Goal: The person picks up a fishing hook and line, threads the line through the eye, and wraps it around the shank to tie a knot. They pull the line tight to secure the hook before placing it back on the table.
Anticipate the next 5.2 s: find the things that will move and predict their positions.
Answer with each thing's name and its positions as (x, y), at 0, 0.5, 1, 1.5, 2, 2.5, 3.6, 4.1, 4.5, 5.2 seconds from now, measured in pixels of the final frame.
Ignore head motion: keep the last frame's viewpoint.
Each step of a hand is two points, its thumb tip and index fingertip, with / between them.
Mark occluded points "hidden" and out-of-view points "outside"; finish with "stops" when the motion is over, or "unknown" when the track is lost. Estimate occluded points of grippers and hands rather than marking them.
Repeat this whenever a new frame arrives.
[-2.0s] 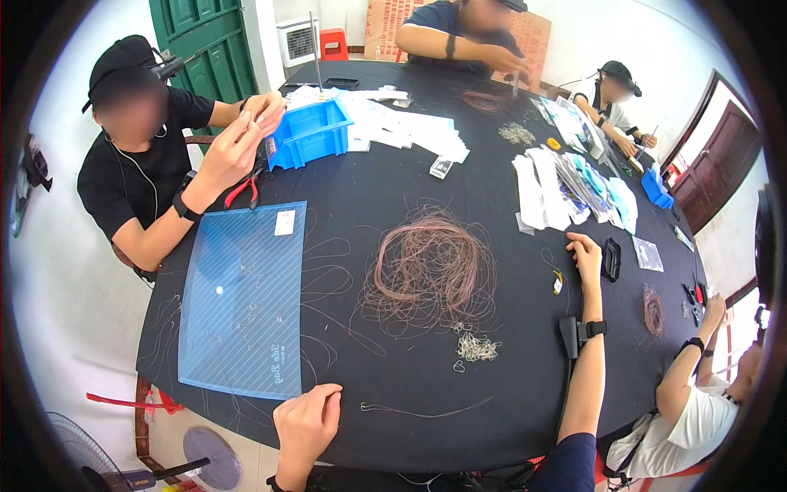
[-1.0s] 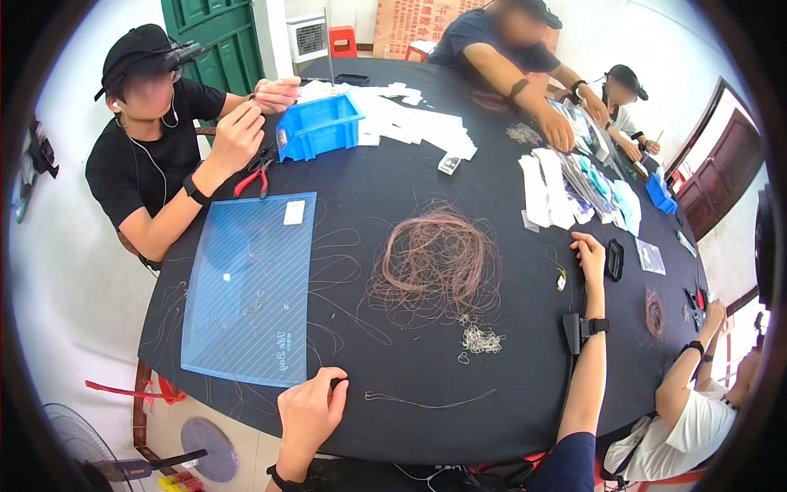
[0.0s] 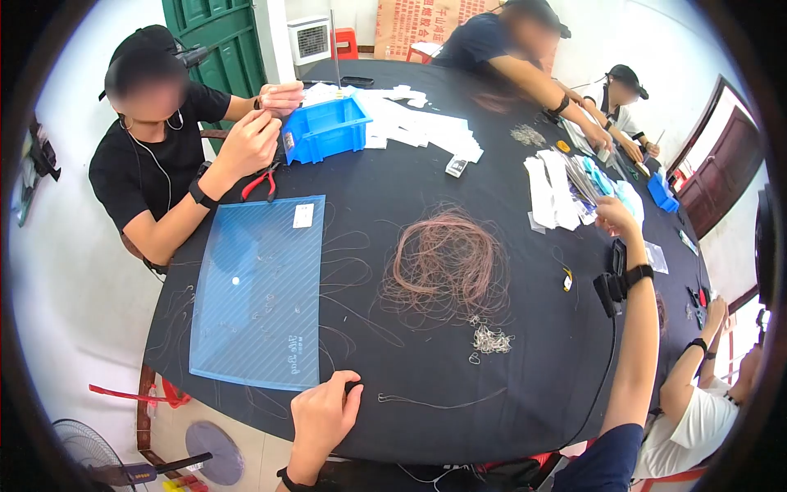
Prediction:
right hand: (598, 212)/(591, 200) (574, 291)/(554, 299) (578, 273)/(564, 276) (622, 270)/(639, 257) (564, 282)/(553, 279) stops

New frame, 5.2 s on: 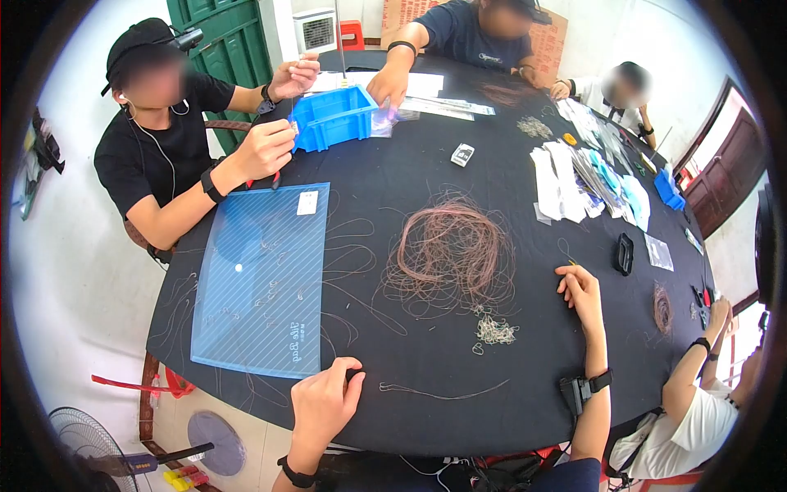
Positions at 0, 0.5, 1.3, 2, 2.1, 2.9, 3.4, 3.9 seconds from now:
fishing hook with thin brown line: (444, 397) (444, 397) (444, 397) (445, 398) (445, 397) (442, 404) (427, 413) (416, 417)
left hand: (359, 374)/(356, 368) (358, 374)/(356, 368) (357, 381)/(358, 355) (373, 410)/(382, 391) (373, 411)/(384, 392) (377, 418)/(382, 409) (362, 420)/(362, 415) (347, 420)/(348, 417)

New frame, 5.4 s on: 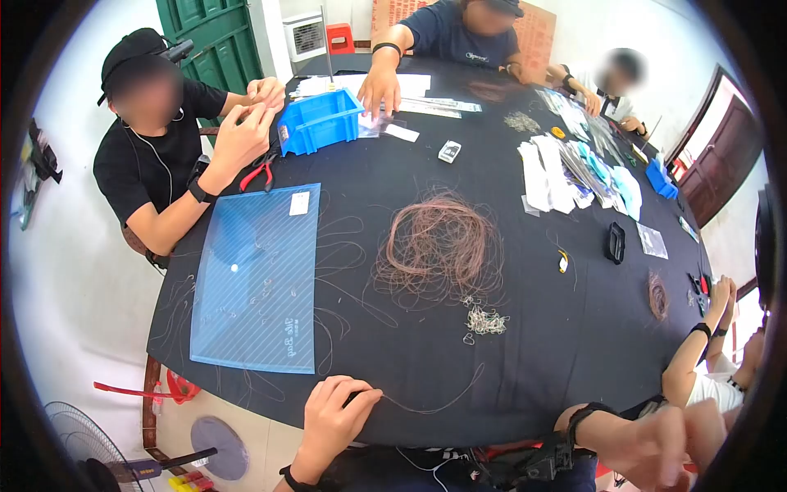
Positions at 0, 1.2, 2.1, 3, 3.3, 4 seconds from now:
fishing hook with thin brown line: (434, 412) (425, 381) (436, 381) stops
left hand: (373, 399)/(376, 395) (359, 393)/(361, 388) stops

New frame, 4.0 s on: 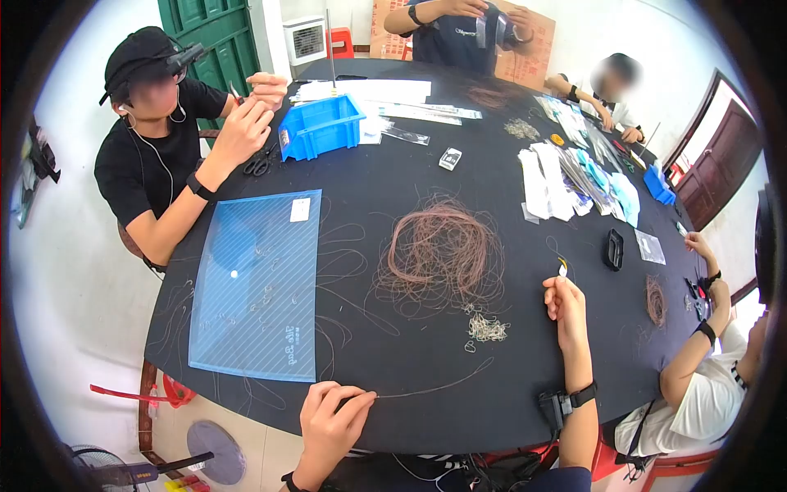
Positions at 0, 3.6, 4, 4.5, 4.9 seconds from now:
fishing hook with thin brown line: (434, 390) (434, 390) (435, 391) (417, 406) (436, 376)
left hand: (366, 401)/(370, 395) (366, 401)/(370, 395) (368, 403)/(370, 396) (397, 406)/(403, 399) (420, 376)/(429, 369)
right hand: (561, 275)/(546, 284) (559, 277)/(543, 286) (557, 278)/(542, 287) (426, 409)/(407, 394) (439, 381)/(435, 375)

